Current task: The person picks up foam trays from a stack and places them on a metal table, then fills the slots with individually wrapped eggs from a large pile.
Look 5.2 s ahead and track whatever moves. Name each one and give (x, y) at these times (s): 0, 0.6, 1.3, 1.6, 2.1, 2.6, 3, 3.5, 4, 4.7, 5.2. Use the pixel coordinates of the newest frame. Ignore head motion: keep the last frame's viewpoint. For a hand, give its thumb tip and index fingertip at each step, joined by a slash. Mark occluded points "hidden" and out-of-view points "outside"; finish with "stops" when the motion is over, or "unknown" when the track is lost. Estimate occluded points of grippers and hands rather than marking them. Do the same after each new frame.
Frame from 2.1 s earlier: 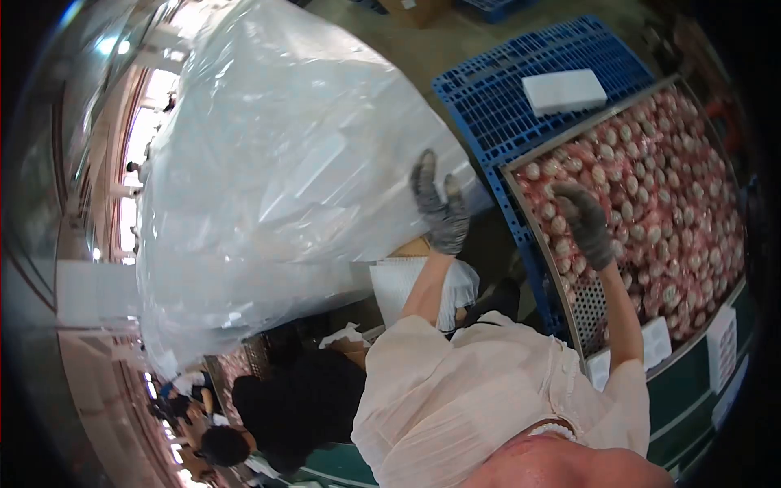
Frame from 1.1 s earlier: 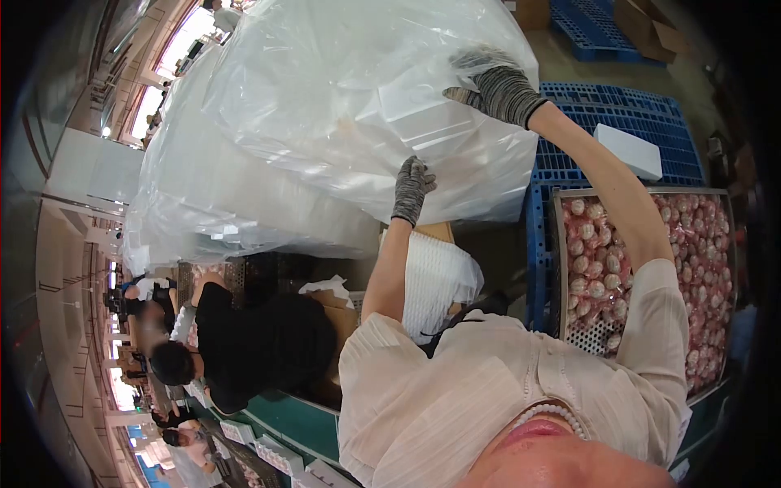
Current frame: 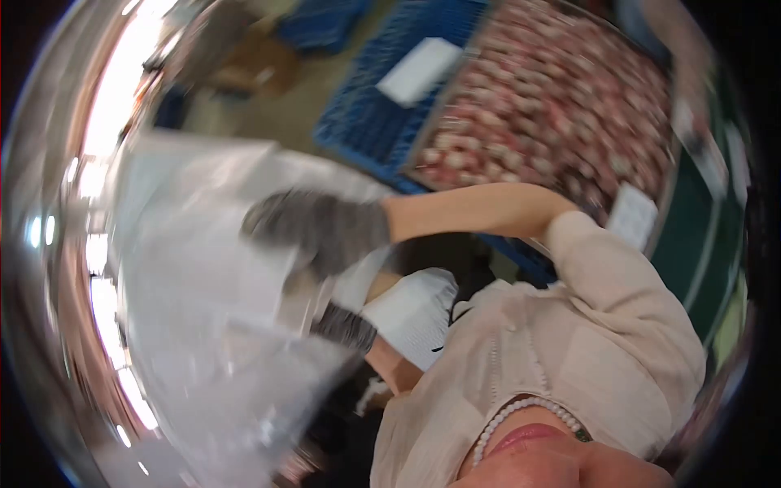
stack of white foam trays: (250, 293) (271, 315) (464, 142) (468, 140) (453, 145) (383, 99) (414, 122) (414, 131) stops
white foam egg tray: hidden hidden (504, 152) (550, 138) (555, 140) (553, 147) (552, 146) (555, 156) (547, 178) (619, 266) (647, 301)
white foam tray lid: hidden (290, 286) (514, 153) (518, 148) (522, 155) (521, 163) (518, 159) (526, 174) (533, 175) (610, 243) (644, 273)
left hand: (326, 306)/(305, 315) (382, 322)/(347, 329) (472, 185)/(454, 168) (461, 164)/(444, 147) (446, 153)/(418, 138) (395, 124)/(371, 94) (408, 145)/(387, 127) (541, 177)/(504, 150) (527, 168)/(533, 169) (604, 240)/(606, 237) (637, 281)/(640, 275)
right hand: (287, 286)/(262, 237) (429, 390)/(407, 350) (537, 199)/(545, 188) (522, 178)/(549, 153) (533, 180)/(563, 164) (541, 185)/(556, 183) (539, 187)/(555, 175) (554, 190)/(561, 183) (558, 194)/(561, 193) (613, 278)/(614, 274) (660, 312)/(657, 317)

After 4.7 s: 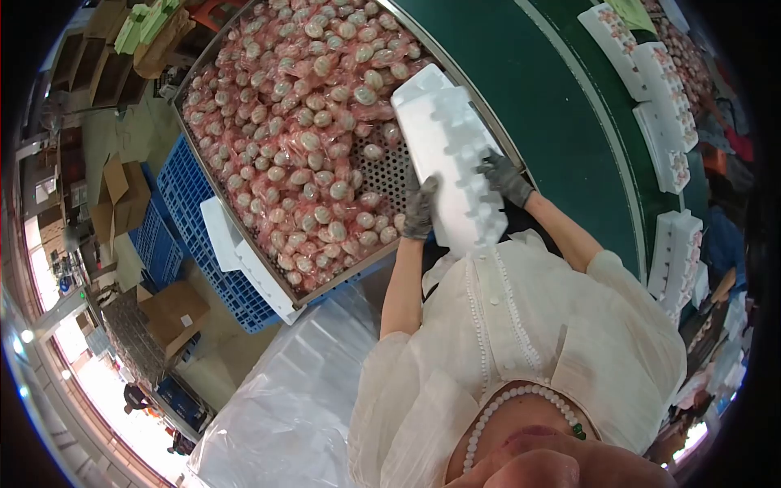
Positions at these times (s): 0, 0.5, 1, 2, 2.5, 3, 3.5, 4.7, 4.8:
white foam egg tray: (466, 165) (534, 122) (533, 122) (540, 121) (545, 119) (549, 116) (545, 121) (441, 136) (437, 148)
white foam tray lid: (434, 165) (500, 112) (501, 119) (511, 120) (521, 128) (526, 125) (518, 121) (407, 108) hidden
nested pair of white foam trays: (421, 88) (421, 88) (456, 116) (451, 124) (451, 124) (282, 243) (285, 260) stops
left hand: (421, 185)/(425, 169) (503, 131)/(499, 122) (448, 144)/(443, 152) (447, 146)/(448, 139) (452, 146)/(451, 140) (291, 262)/(287, 253) (375, 192)/(352, 178) (422, 134)/(405, 118) (423, 148)/(410, 134)
right hand: (476, 177)/(476, 166) (555, 112)/(561, 114) (554, 110)/(560, 113) (556, 111)/(566, 111) (558, 113)/(562, 114) (559, 114)/(562, 112) (555, 118)/(562, 112) (460, 139)/(470, 124) (454, 149)/(467, 137)

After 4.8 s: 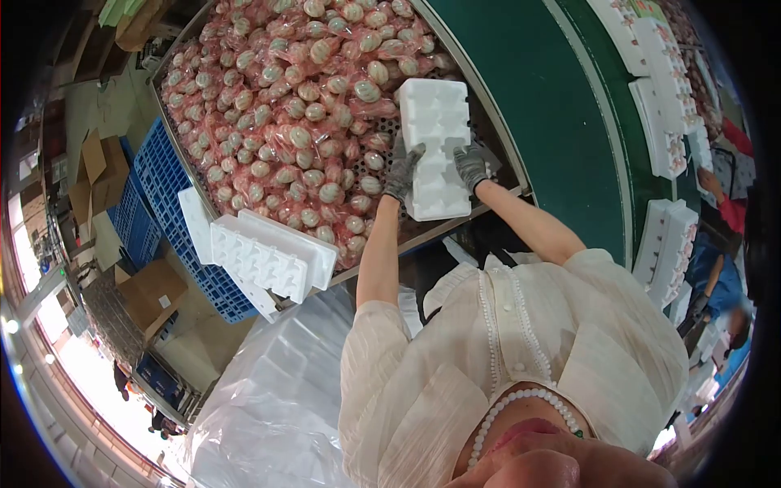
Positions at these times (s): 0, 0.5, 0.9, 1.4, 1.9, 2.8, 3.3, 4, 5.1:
white foam egg tray: (436, 148) (427, 172) (448, 157) (446, 183) (451, 180) (467, 176) stops
white foam tray lid: hidden hidden hidden hidden (429, 164) (446, 151) stops
egg in pink wrapper: hidden hidden hidden hidden hidden (360, 258) (394, 219) (418, 209) (410, 209)
left hand: (424, 151)/(409, 132) (409, 156)/(404, 137) (429, 143)/(419, 132) (429, 169)/(429, 150) (422, 203)/(383, 200) (382, 265)/(377, 257) (377, 233)/(376, 221) (408, 211)/(407, 204) (393, 231)/(380, 218)
right hand: (453, 151)/(468, 138) (433, 176)/(439, 171) (470, 168)/(470, 175) (451, 155)/(442, 135) (466, 149)/(453, 141) (398, 242)/(395, 235) (387, 223)/(387, 211) (422, 221)/(421, 203) (410, 210)/(412, 204)

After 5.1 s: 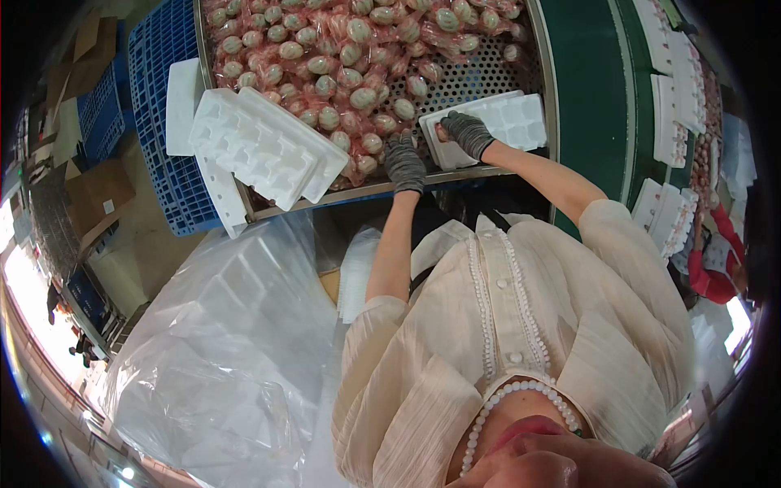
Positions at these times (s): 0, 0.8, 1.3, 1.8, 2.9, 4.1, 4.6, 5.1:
egg in pink wrapper: hidden (444, 132) (468, 131) (471, 143) (481, 127) (469, 124) stops
egg in pink wrapper: (431, 71) (431, 71) (431, 71) (431, 71) (431, 71) (431, 71) (431, 70) (444, 95)
left hand: (418, 148)/(409, 131) (441, 129)/(438, 116) (452, 119)/(449, 115) (454, 118)/(445, 115) (470, 120)/(469, 107) (469, 139)/(469, 125) (442, 140)/(441, 132) (442, 103)/(442, 96)
right hand: (445, 130)/(446, 126) (448, 145)/(449, 123) (465, 142)/(468, 124) (468, 151)/(474, 132) (478, 136)/(486, 117) (474, 129)/(477, 123) (441, 87)/(438, 67) (474, 100)/(473, 101)

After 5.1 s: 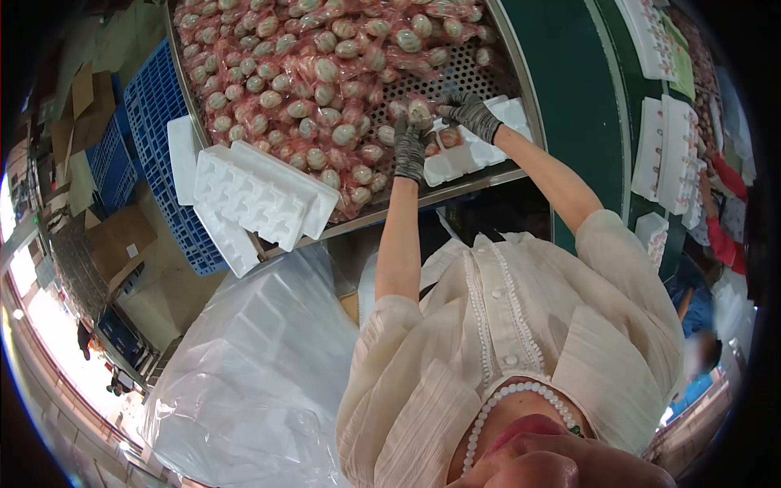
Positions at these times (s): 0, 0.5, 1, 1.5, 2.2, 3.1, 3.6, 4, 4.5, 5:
egg in pink wrapper: (419, 112) (468, 120) (484, 122) (479, 129) (470, 127) hidden hidden hidden hidden (470, 125)
egg in pink wrapper: (397, 110) (397, 110) (397, 110) (397, 110) (397, 110) (397, 110) (405, 110) (458, 119) (451, 136) (463, 157)
left hand: (412, 119)/(412, 112) (463, 138)/(460, 124) (469, 130)/(466, 121) (465, 132)/(465, 125) (458, 138)/(460, 128) (443, 153)/(443, 143) (398, 134)/(387, 126) (441, 117)/(443, 120) (442, 145)/(444, 145) (451, 161)/(453, 157)
right hand: (440, 109)/(440, 110) (473, 138)/(477, 116) (483, 125)/(493, 115) (477, 142)/(486, 129) (470, 123)/(478, 127) (453, 125)/(451, 113) (412, 123)/(407, 98) (462, 130)/(462, 107) (459, 154)/(454, 125) (471, 166)/(469, 144)

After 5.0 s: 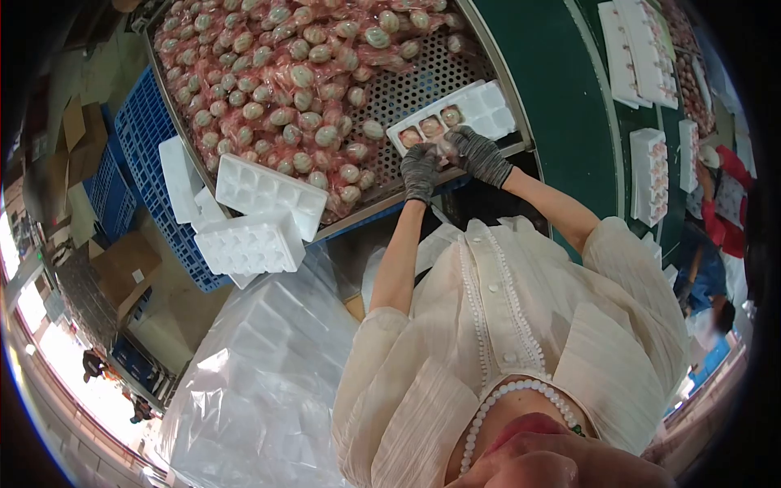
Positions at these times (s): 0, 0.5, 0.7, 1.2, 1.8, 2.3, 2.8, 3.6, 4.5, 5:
egg in pink wrapper: (445, 148) (476, 107) (473, 105) (475, 101) (472, 103) stops
egg in pink wrapper: (373, 129) (373, 129) (373, 129) (373, 129) (373, 129) (373, 129) (379, 131) (425, 145) hidden hidden
left hand: (434, 153)/(436, 149) (471, 114)/(467, 102) (465, 109)/(461, 101) (470, 111)/(466, 99) (467, 107)/(463, 103) (391, 152)/(384, 143) (372, 132)/(373, 127) (419, 143)/(416, 141) (423, 162)/(417, 154) (374, 174)/(374, 168)
right hand: (454, 156)/(449, 135) (478, 114)/(480, 98) (479, 110)/(481, 100) (474, 101)/(480, 102) (469, 104)/(469, 104) (386, 121)/(382, 116) (378, 143)/(371, 111) (430, 155)/(431, 130) (430, 155)/(429, 150) (322, 144)/(333, 127)

